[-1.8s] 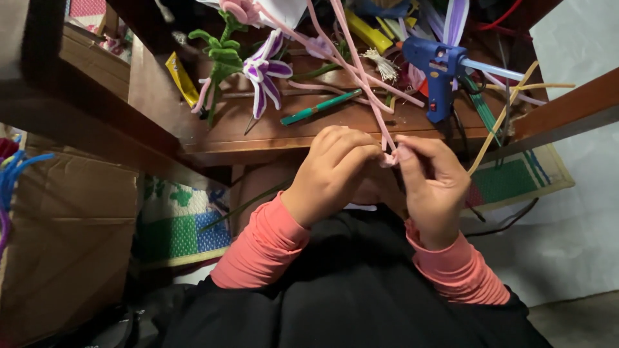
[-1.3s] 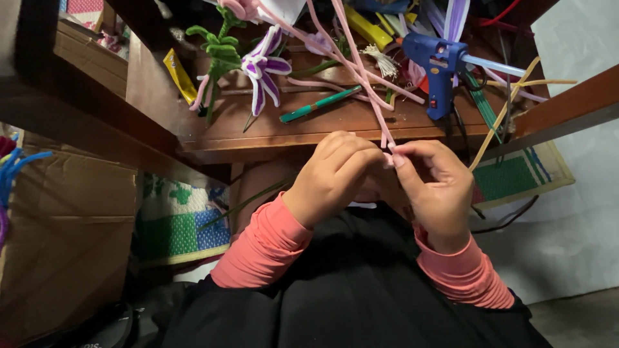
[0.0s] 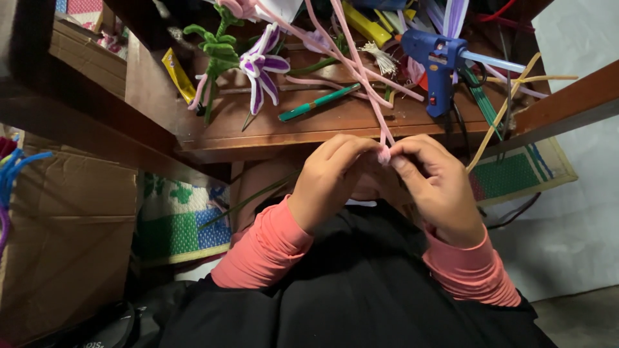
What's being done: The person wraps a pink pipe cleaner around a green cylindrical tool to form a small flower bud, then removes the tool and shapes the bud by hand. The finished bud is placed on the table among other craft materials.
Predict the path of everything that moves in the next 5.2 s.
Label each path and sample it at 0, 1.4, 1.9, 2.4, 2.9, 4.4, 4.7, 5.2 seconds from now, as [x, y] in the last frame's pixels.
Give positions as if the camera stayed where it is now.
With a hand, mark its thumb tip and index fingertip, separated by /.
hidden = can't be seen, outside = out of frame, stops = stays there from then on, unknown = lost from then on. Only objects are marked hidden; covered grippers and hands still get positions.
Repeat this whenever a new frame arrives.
small pink pipe cleaner flower bud: [384, 156] [371, 158] [383, 159] [381, 161] [379, 159] [381, 162] [377, 164] [372, 152]
left hand: [374, 152]/[382, 146] [369, 155]/[367, 144] [369, 161]/[377, 147] [371, 159]/[360, 168] [372, 161]/[357, 164] [368, 176]/[371, 167] [370, 170]/[368, 160] [365, 152]/[365, 145]
right hand: [393, 156]/[386, 155] [374, 160]/[369, 149] [383, 160]/[381, 159] [384, 161]/[383, 162] [380, 157]/[378, 168] [384, 158]/[380, 162] [379, 161]/[376, 162] [372, 156]/[374, 152]

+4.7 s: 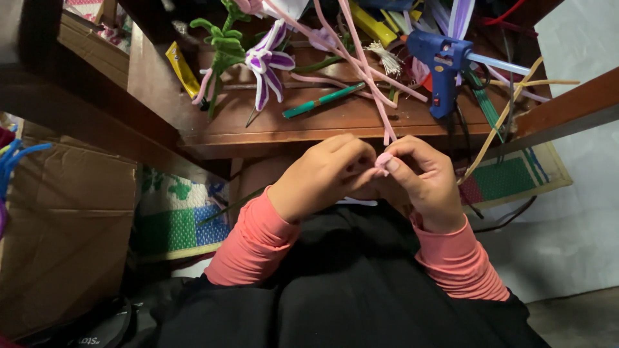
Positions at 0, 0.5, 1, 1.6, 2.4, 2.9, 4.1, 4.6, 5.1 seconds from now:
small pink pipe cleaner flower bud: [383, 162] [378, 150] [386, 143] [387, 153] [386, 169] [384, 169] [396, 135] [385, 139] [376, 147]
left hand: [377, 168]/[375, 158] [372, 151]/[372, 143] [379, 152]/[379, 143] [382, 159]/[383, 142] [382, 176]/[377, 159] [378, 175]/[374, 165] [379, 165]/[391, 143] [374, 148]/[375, 135] [380, 156]/[382, 128]
right hand: [385, 160]/[382, 161] [378, 154]/[381, 150] [386, 143]/[386, 136] [391, 155]/[397, 146] [386, 170]/[396, 165] [385, 168]/[393, 164] [403, 146]/[407, 147] [390, 148]/[396, 151] [383, 156]/[394, 149]

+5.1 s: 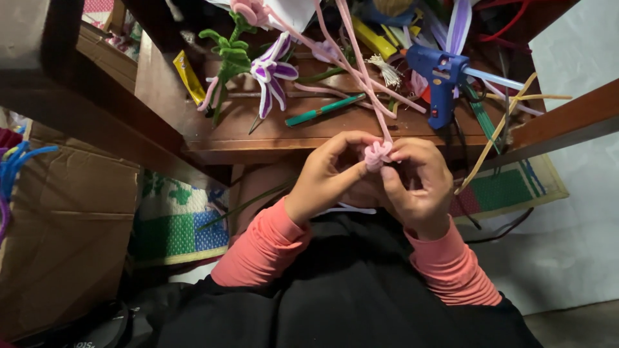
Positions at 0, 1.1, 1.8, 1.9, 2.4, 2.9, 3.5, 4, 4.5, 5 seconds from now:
left hand: [380, 163]/[383, 137] [388, 150]/[386, 145] [380, 152]/[375, 148] [383, 152]/[380, 147] [381, 151]/[380, 142] [383, 155]/[385, 144] [383, 156]/[384, 144] [384, 159]/[383, 152] [378, 159]/[379, 152] [393, 164]/[386, 130]
right hand: [383, 163]/[395, 157] [379, 157]/[395, 151] [389, 155]/[385, 154] [393, 153]/[387, 152] [395, 156]/[401, 139] [392, 157]/[394, 156] [393, 153]/[390, 168] [390, 160]/[397, 154] [388, 161]/[393, 157] [405, 145]/[399, 157]

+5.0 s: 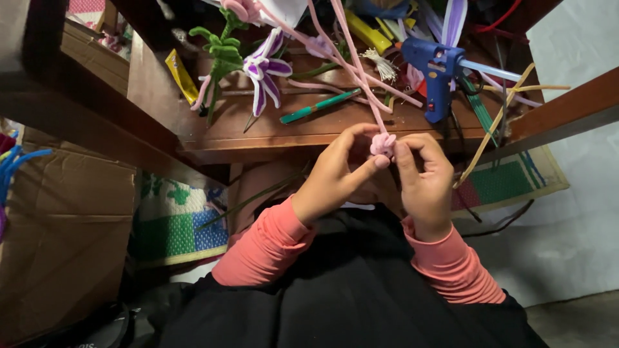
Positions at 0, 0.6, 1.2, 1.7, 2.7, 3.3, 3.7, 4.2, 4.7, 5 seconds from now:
small pink pipe cleaner flower bud: [383, 145] [383, 148] [385, 145] [388, 150] [391, 156] [386, 151] [382, 143] [385, 135] [382, 143] [381, 146]
left hand: [389, 161]/[382, 127] [385, 152]/[382, 143] [389, 156]/[387, 143] [387, 154]/[384, 152] [383, 181]/[389, 158] [386, 151]/[389, 143] [377, 142]/[379, 136] [376, 150]/[376, 146] [374, 146]/[373, 143] [367, 150]/[369, 147]
right hand: [401, 142]/[395, 153] [400, 150]/[404, 146] [403, 142]/[389, 151] [403, 150]/[404, 156] [394, 153]/[399, 159] [387, 152]/[391, 154] [387, 139]/[380, 144] [386, 135]/[379, 141] [378, 148]/[380, 157] [378, 153]/[378, 161]

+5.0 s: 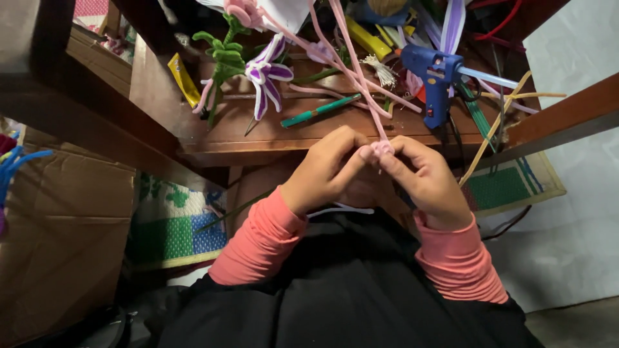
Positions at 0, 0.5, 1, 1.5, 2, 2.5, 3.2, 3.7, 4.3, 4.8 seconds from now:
small pink pipe cleaner flower bud: [382, 149] [380, 150] [378, 145] [376, 144] [378, 148] [378, 150] [373, 160] [375, 164] [378, 170] [389, 161]
left hand: [368, 152]/[370, 150] [378, 150]/[379, 142] [380, 147]/[383, 139] [377, 148]/[383, 136] [380, 154]/[382, 143] [381, 154]/[378, 140] [380, 163]/[377, 152] [379, 166]/[381, 156] [385, 172]/[386, 162] [391, 164]/[395, 147]
right hand: [379, 156]/[378, 164] [379, 154]/[383, 157] [381, 148]/[383, 159] [381, 150]/[384, 154] [384, 147]/[385, 157] [379, 159]/[390, 143] [377, 169]/[382, 160] [381, 175]/[383, 167] [394, 180]/[395, 168] [391, 174]/[396, 170]

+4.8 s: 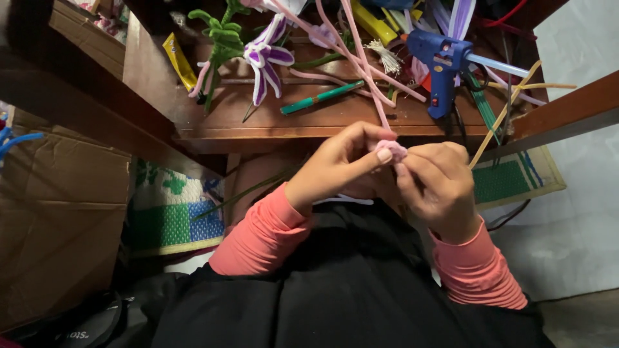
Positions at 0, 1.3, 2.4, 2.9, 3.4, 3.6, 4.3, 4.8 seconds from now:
left hand: [393, 154]/[398, 137] [395, 152]/[390, 165] [384, 148]/[384, 152] [379, 152]/[374, 159] [386, 155]/[384, 165] [386, 155]/[384, 165] [381, 156]/[378, 166] [381, 155]/[382, 166]
right hand: [392, 164]/[398, 161] [400, 164]/[401, 154] [391, 157]/[395, 150] [392, 159]/[396, 143] [392, 167]/[393, 154] [393, 169]/[393, 157] [401, 174]/[401, 156] [395, 167]/[396, 160]

